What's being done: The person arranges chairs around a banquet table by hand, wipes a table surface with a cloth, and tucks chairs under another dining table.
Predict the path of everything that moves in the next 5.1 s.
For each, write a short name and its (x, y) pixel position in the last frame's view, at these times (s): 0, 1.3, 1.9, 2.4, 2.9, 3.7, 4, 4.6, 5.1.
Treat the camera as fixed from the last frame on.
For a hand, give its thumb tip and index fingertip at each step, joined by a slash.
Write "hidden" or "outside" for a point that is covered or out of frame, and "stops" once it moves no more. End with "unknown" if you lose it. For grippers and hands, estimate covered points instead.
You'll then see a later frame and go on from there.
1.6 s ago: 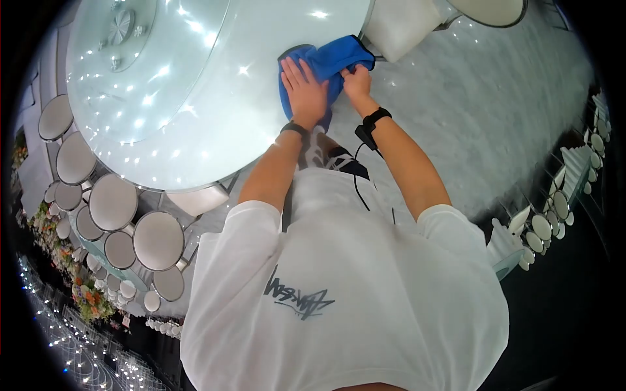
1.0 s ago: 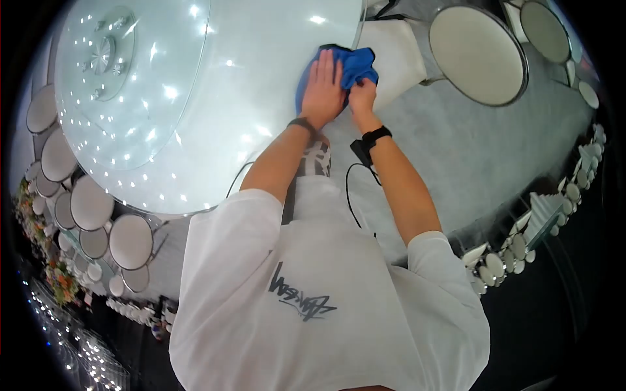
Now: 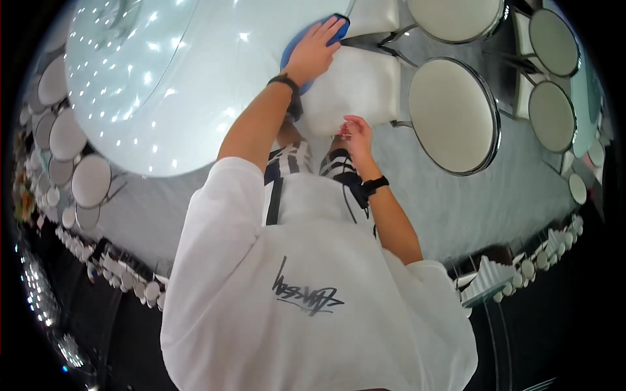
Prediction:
blue cleaning cloth: (311, 47) (208, 103) stops
left hand: (330, 53)/(336, 46) (168, 183)/(188, 145) (399, 173)/(400, 164) (501, 127)/(474, 123) (497, 114)/(475, 120) unknown
right hand: (348, 120)/(344, 118) (394, 174)/(390, 171) (478, 145)/(508, 138) (484, 168)/(488, 147) (534, 110)/(530, 103) unknown

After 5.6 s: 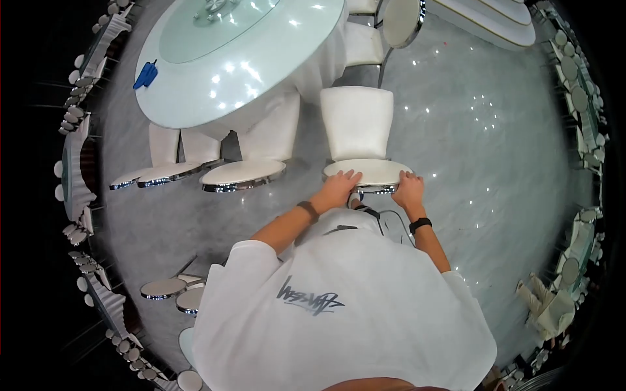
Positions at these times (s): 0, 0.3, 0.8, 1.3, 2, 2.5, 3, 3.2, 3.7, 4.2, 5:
white oval-back chair: (260, 152) (260, 152) (260, 152) (260, 152) (258, 150) (268, 147) (258, 150) (245, 152) stops
white oval-back chair: (359, 145) (357, 160) (358, 158) (355, 140) (335, 145) stops
left hand: (351, 188)/(358, 174) (339, 211)/(347, 197) (342, 207)/(352, 191) (343, 181)/(350, 169) (214, 187)/(218, 170) (228, 181)/(234, 166) (192, 191)/(184, 171) (154, 192)/(144, 176) (144, 183)/(146, 176) (160, 182)/(161, 174) (115, 191)/(112, 178)
right hand: (400, 185)/(402, 178) (388, 210)/(391, 200) (393, 201)/(394, 188) (393, 174)/(394, 163) (249, 182)/(239, 166) (269, 176)/(259, 162) (241, 183)/(235, 167) (187, 195)/(175, 177) (161, 183)/(155, 174) (176, 182)/(171, 172) (132, 194)/(125, 181)

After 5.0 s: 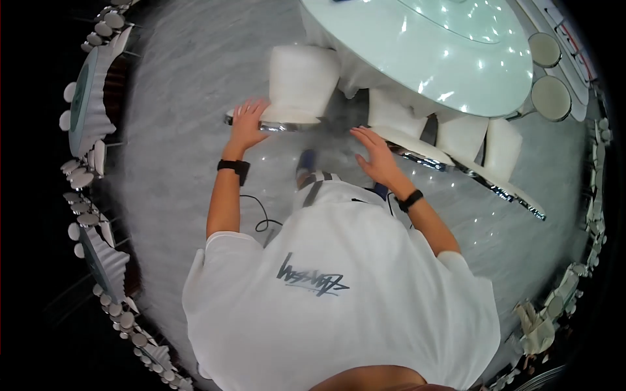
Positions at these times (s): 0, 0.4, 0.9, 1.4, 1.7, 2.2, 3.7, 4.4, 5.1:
white oval-back chair: (293, 96) (294, 98) (319, 101) (323, 98) (321, 99) (321, 99) hidden hidden hidden
left hand: (264, 133)/(269, 105) (236, 119)/(246, 107) (265, 118)/(279, 109) (272, 123)/(283, 115) (269, 129)/(280, 115) (180, 106)/(181, 106) outside outside unknown
right hand: (361, 159)/(356, 130) (290, 130)/(281, 109) (321, 135)/(313, 116) (328, 135)/(326, 122) (268, 131)/(269, 118) (261, 117)/(262, 103) outside outside outside

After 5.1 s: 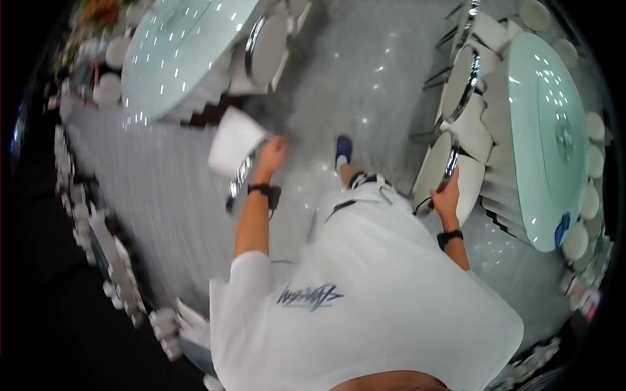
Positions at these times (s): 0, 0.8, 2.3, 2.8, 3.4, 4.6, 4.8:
white oval-back chair: (480, 6) (480, 6) (483, 6) outside outside outside outside
left hand: (284, 149)/(283, 142) (326, 21)/(323, 24) outside outside outside outside/(483, 4) outside
right hand: (436, 190)/(456, 167) (411, 51)/(417, 64) outside outside outside (486, 19)/(481, 35) (479, 23)/(476, 38)

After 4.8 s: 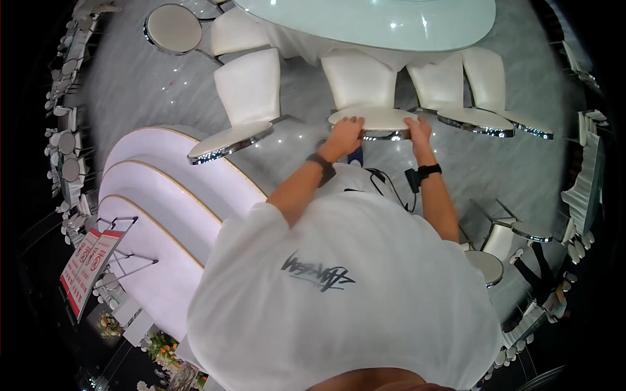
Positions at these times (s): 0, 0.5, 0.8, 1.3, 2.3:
white oval-back chair: (365, 100) (327, 103) stops
left hand: (359, 136)/(361, 125) (309, 137)/(311, 121) (308, 133)/(310, 115) (310, 139)/(307, 116) (462, 131)/(460, 121)
right hand: (404, 121)/(416, 117) (358, 114)/(374, 108) (358, 109)/(375, 105) (479, 157)/(475, 154) (494, 122)/(495, 120)

